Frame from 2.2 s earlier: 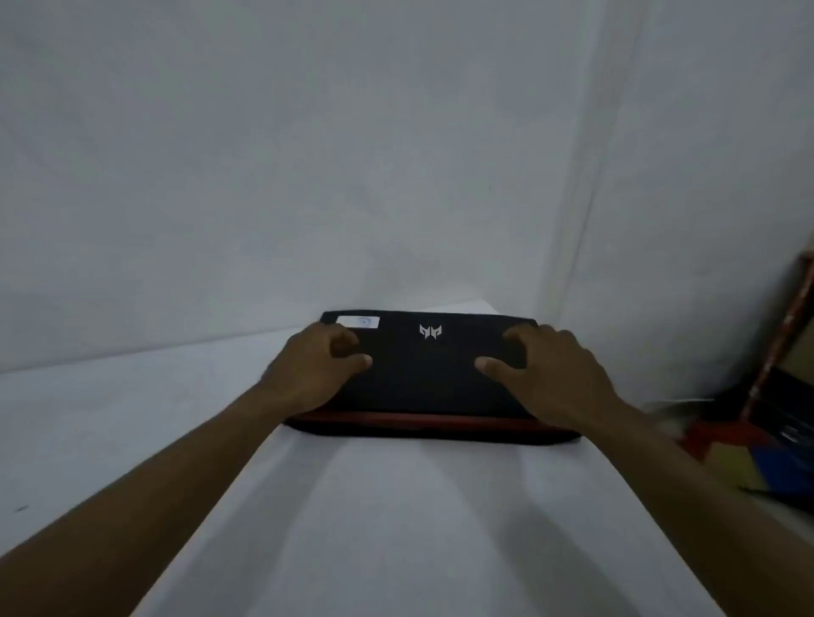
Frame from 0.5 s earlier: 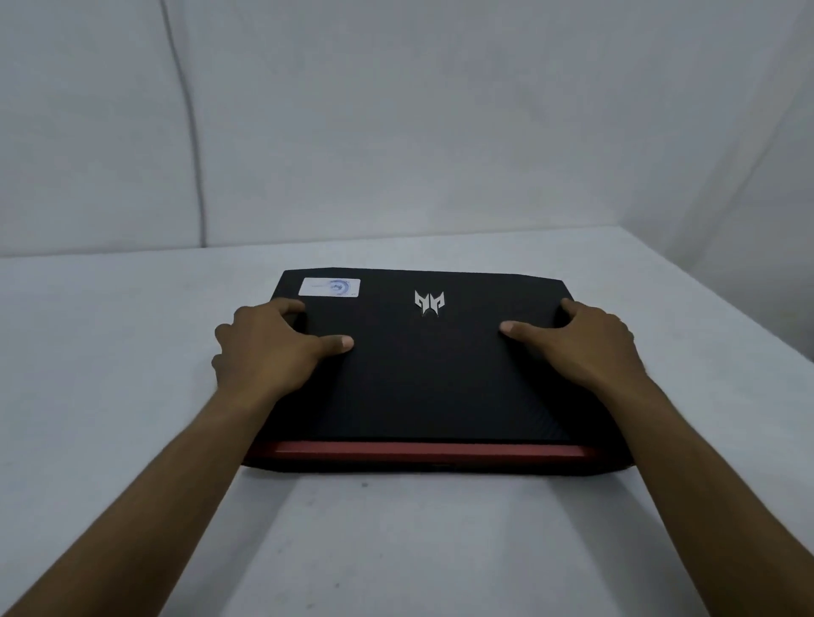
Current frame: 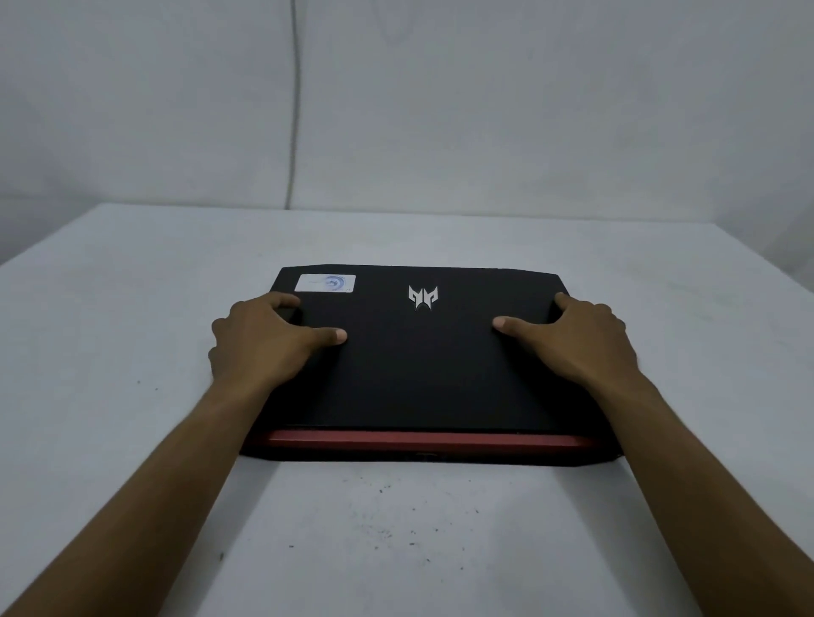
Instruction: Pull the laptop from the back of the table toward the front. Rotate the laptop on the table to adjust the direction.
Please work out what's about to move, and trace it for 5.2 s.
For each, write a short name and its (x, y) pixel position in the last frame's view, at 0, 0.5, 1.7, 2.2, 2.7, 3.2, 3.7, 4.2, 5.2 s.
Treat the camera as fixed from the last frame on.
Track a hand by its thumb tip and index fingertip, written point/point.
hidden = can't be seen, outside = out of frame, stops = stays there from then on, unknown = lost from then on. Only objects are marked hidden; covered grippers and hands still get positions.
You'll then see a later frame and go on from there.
black laptop with red trim: (424, 350) (424, 349) (449, 318) (440, 328) (433, 350) (426, 352) (433, 342) (441, 331) (438, 338)
left hand: (349, 324)/(302, 299) (351, 338)/(319, 320) (339, 283)/(342, 278) (317, 289)/(316, 284) (338, 300)/(325, 280) (339, 303)/(306, 287) (385, 299)/(353, 262) (404, 289)/(389, 252) (374, 298)/(368, 267)
right hand: (496, 315)/(545, 314) (499, 313)/(545, 299) (561, 290)/(599, 289) (581, 300)/(611, 313) (565, 326)/(624, 361) (499, 307)/(529, 319) (486, 290)/(523, 307) (508, 307)/(548, 323) (448, 249)/(463, 234)

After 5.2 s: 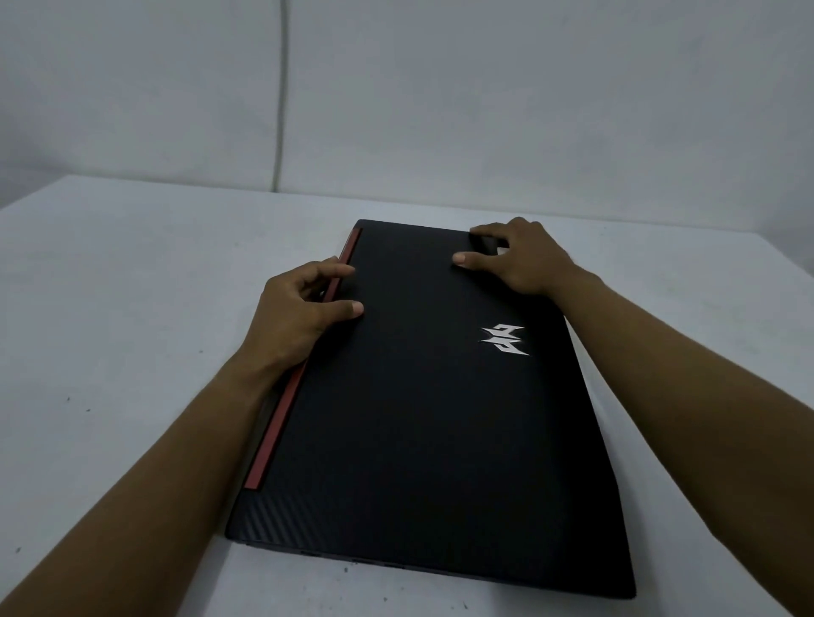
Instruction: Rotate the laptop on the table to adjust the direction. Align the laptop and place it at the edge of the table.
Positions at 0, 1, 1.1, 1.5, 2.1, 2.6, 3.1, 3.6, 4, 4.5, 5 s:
black laptop with red trim: (432, 356) (457, 426) (458, 431) (459, 434) (438, 393) (438, 406) (442, 415) (426, 459) stops
left hand: (358, 308)/(353, 269) (305, 358)/(321, 340) (295, 364)/(311, 349) (285, 377)/(295, 373) (278, 294)/(290, 297) (267, 318)/(269, 304) (302, 360)/(278, 306) (277, 393)/(270, 325) (305, 363)/(288, 319) (364, 340)/(334, 324) (361, 342)/(325, 335)
right hand: (450, 252)/(469, 233) (575, 318)/(616, 321) (580, 325)/(624, 330) (578, 313)/(628, 320) (574, 310)/(629, 332) (578, 323)/(628, 346) (559, 332)/(611, 331) (564, 403)/(624, 384) (579, 377)/(623, 375) (606, 360)/(600, 361) (606, 360)/(602, 357)

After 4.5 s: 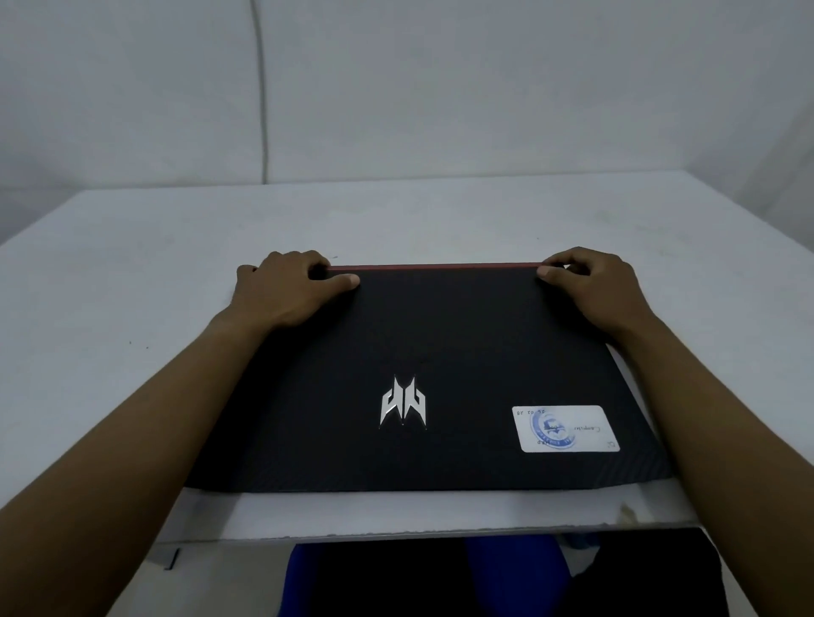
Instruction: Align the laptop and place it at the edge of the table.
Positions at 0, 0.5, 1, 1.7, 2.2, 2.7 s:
black laptop with red trim: (415, 359) (414, 363) (414, 367) (414, 373) stops
left hand: (353, 270)/(329, 268) (351, 272)/(323, 275) (349, 277)/(320, 281) stops

